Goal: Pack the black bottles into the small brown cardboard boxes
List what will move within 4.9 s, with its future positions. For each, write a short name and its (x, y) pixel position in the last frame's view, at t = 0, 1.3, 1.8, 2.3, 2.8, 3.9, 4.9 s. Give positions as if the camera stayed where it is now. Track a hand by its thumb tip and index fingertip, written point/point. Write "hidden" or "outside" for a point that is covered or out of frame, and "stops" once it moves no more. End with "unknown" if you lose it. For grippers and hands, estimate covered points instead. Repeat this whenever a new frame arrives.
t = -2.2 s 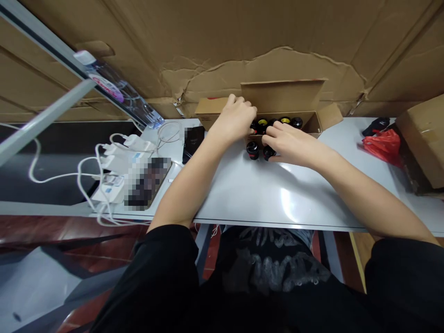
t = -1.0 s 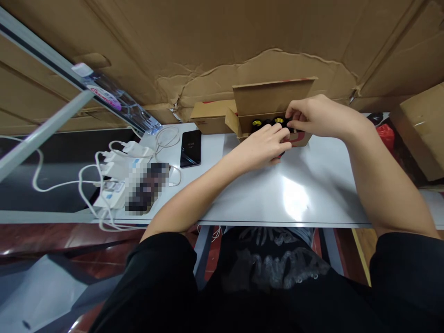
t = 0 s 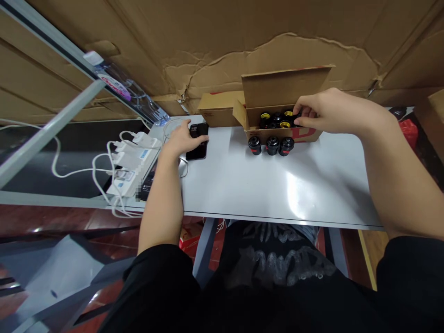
black bottle with red label: hidden hidden hidden hidden hidden (275, 119) (279, 104)
black bottle with red label: hidden hidden hidden hidden hidden (299, 116) (313, 110)
left hand: (207, 139)/(190, 121) (196, 146)/(192, 125) (192, 140)/(191, 124) (196, 140)/(189, 122) (191, 139)/(189, 123) (271, 126)/(267, 124) (272, 108)/(284, 105)
right hand: (289, 128)/(296, 121) (294, 124)/(297, 121) (299, 119)/(298, 119) (296, 120)/(294, 120) (294, 121)/(294, 120) (289, 126)/(296, 123) (324, 105)/(311, 104)

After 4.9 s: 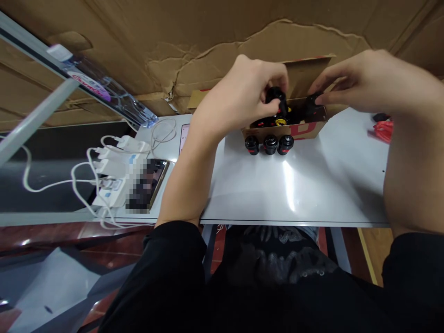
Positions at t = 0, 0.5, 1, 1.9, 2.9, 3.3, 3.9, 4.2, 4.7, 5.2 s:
black bottle with red label: (276, 100) (302, 153) (294, 143) stops
black bottle with red label: (312, 105) (314, 124) (316, 141) (309, 146) stops
black bottle with red label: hidden hidden (289, 115) (297, 92) (251, 159) (248, 156) stops
black bottle with red label: hidden hidden hidden hidden hidden (296, 112) (246, 127) (247, 137) (265, 163) (265, 157)
black bottle with red label: hidden hidden hidden hidden hidden hidden hidden hidden (263, 119) (267, 100)
left hand: (269, 104)/(282, 100) (298, 149)/(307, 148) (283, 120)/(291, 121) (289, 80)/(280, 89) (250, 168)/(256, 158) (247, 161)/(251, 150) (256, 141)/(240, 112) (253, 146)/(243, 124) (261, 164)/(271, 155) (260, 147)/(252, 122)

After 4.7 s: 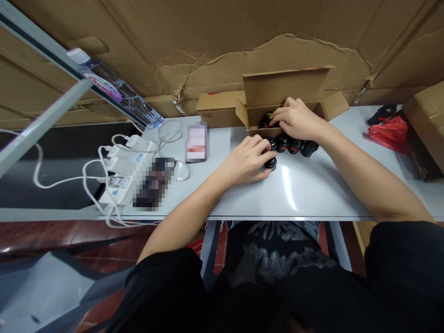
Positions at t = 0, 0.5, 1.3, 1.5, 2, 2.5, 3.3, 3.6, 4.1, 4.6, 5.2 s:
black bottle with red label: (267, 121) (276, 103) (281, 153) (283, 157) (282, 153) (282, 151) (285, 154) stops
black bottle with red label: hidden hidden (281, 118) (281, 118) (297, 110) (299, 151) (299, 156) stops
black bottle with red label: hidden (298, 117) (298, 117) (298, 117) (298, 117) (298, 117) (300, 113) (301, 113) (335, 140) (313, 154) (313, 152)
left hand: (266, 163)/(275, 155) (266, 147)/(259, 124) (274, 159)/(282, 145) (276, 161)/(287, 152) (280, 160)/(285, 142) (281, 162)/(281, 139) (285, 166)/(285, 143) (288, 180)/(299, 168) (288, 173)/(298, 168) (272, 163)/(274, 134) (269, 163)/(270, 135)
right hand: (276, 124)/(264, 128) (282, 93)/(271, 104) (280, 119)/(273, 115) (279, 121)/(274, 113) (296, 110)/(291, 104) (303, 157)/(308, 153) (299, 116)/(306, 111) (295, 118)/(299, 110) (339, 139)/(340, 139) (316, 158)/(309, 150) (306, 158)/(308, 137)

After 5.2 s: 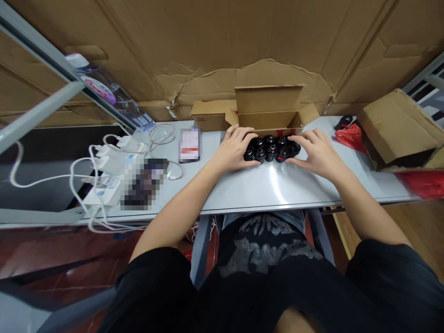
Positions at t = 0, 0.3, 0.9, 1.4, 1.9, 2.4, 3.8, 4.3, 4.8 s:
black bottle with red label: (293, 150) (295, 149) (301, 149) (277, 114) (262, 113) stops
left hand: (258, 162)/(258, 138) (257, 160)/(259, 136) (240, 127)/(236, 125) (237, 128)/(233, 126) (260, 118)/(251, 115) (260, 126)/(254, 126) (241, 109)/(235, 130) stops
right hand: (289, 156)/(289, 138) (293, 154)/(292, 137) (297, 157)/(300, 145) (263, 117)/(268, 113) (254, 106)/(256, 111) (251, 117)/(254, 113) (253, 119)/(257, 112) (253, 124)/(257, 112) (251, 120)/(254, 112)

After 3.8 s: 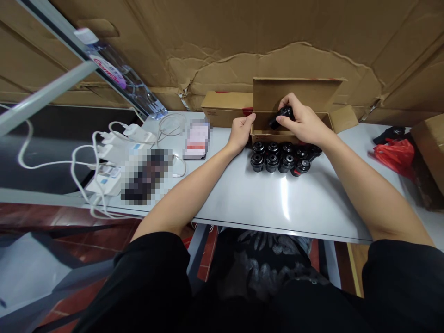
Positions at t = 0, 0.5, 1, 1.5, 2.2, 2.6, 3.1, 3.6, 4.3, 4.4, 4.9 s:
black bottle with red label: (281, 117) (279, 116) (281, 118) (279, 119) (279, 118) (278, 119) (277, 119) (277, 122) (266, 122) (267, 122) (261, 127)
right hand: (271, 119)/(277, 111) (270, 125)/(277, 111) (268, 121)/(274, 111) (268, 128)/(275, 113) (270, 123)/(270, 117) (269, 129)/(270, 117) (270, 128)/(271, 115) (270, 129)/(271, 119) (269, 132)/(265, 119) (269, 131)/(269, 122) (259, 156)/(260, 150)

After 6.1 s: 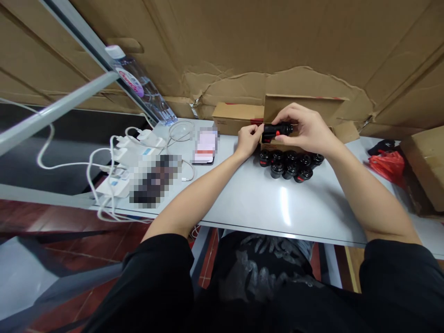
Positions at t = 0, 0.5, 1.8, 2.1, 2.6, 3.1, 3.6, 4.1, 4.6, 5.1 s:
black bottle with red label: (279, 130) (281, 124) (278, 129) (276, 129) (278, 129) (279, 128) (279, 124) (277, 127) (266, 132) (267, 137)
left hand: (265, 123)/(254, 137) (267, 120)/(254, 138) (272, 130)/(268, 128) (272, 129)/(270, 128) (272, 126)/(267, 129) (273, 123)/(265, 127) (274, 121)/(265, 122) (274, 124)/(263, 122) (262, 142)/(268, 128) (259, 140)/(257, 142)
right hand: (276, 137)/(269, 125) (276, 131)/(275, 122) (272, 142)/(277, 126) (272, 137)/(278, 125) (272, 140)/(279, 124) (274, 129)/(281, 121) (270, 140)/(283, 118) (273, 130)/(281, 121) (268, 134)/(277, 130) (277, 136)/(270, 141)

